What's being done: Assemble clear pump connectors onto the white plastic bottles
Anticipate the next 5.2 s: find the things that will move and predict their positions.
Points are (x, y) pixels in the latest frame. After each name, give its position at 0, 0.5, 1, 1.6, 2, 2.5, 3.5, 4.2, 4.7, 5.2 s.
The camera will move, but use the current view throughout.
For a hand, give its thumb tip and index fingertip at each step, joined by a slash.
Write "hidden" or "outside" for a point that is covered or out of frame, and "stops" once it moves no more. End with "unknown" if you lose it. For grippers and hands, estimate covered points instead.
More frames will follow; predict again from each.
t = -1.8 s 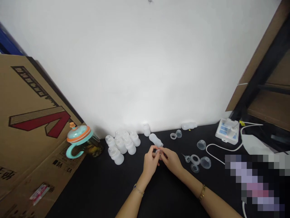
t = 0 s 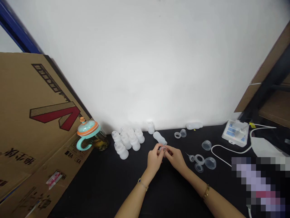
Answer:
left hand: (163, 148)/(165, 148) (164, 148)/(164, 148) (167, 149)/(165, 148) (168, 150)/(166, 150) (169, 152)/(164, 144) (168, 153)/(165, 144) (166, 155)/(166, 144) (166, 153)/(164, 145) stops
right hand: (164, 150)/(161, 151) (164, 148)/(161, 147) (166, 146)/(164, 146) (166, 146)/(163, 145) (166, 146)/(166, 145) (165, 146)/(163, 148) (165, 146)/(161, 144) stops

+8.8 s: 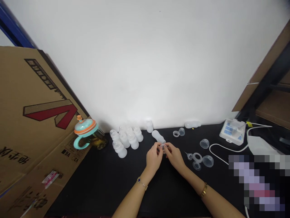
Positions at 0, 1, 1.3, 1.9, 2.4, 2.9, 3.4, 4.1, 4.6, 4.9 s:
clear plastic pump connector: (163, 148) (163, 150) (163, 150) (163, 147) (163, 148) (163, 147) (163, 148) (163, 148) (163, 148) (168, 142)
left hand: (162, 146)/(163, 147) (162, 147)/(162, 146) (163, 147)/(164, 149) (161, 147)/(162, 146) (161, 147)/(163, 147) (162, 146)/(165, 147) (162, 147)/(165, 147) (162, 147)/(163, 147) (162, 148)/(164, 147) (158, 144)/(160, 140)
right hand: (164, 146)/(162, 146) (164, 147)/(164, 148) (164, 147)/(162, 147) (164, 146)/(163, 147) (164, 147)/(164, 147) (164, 146)/(161, 147) (164, 146)/(161, 148) (164, 146)/(161, 146) (163, 147)/(162, 148) (170, 141)/(169, 140)

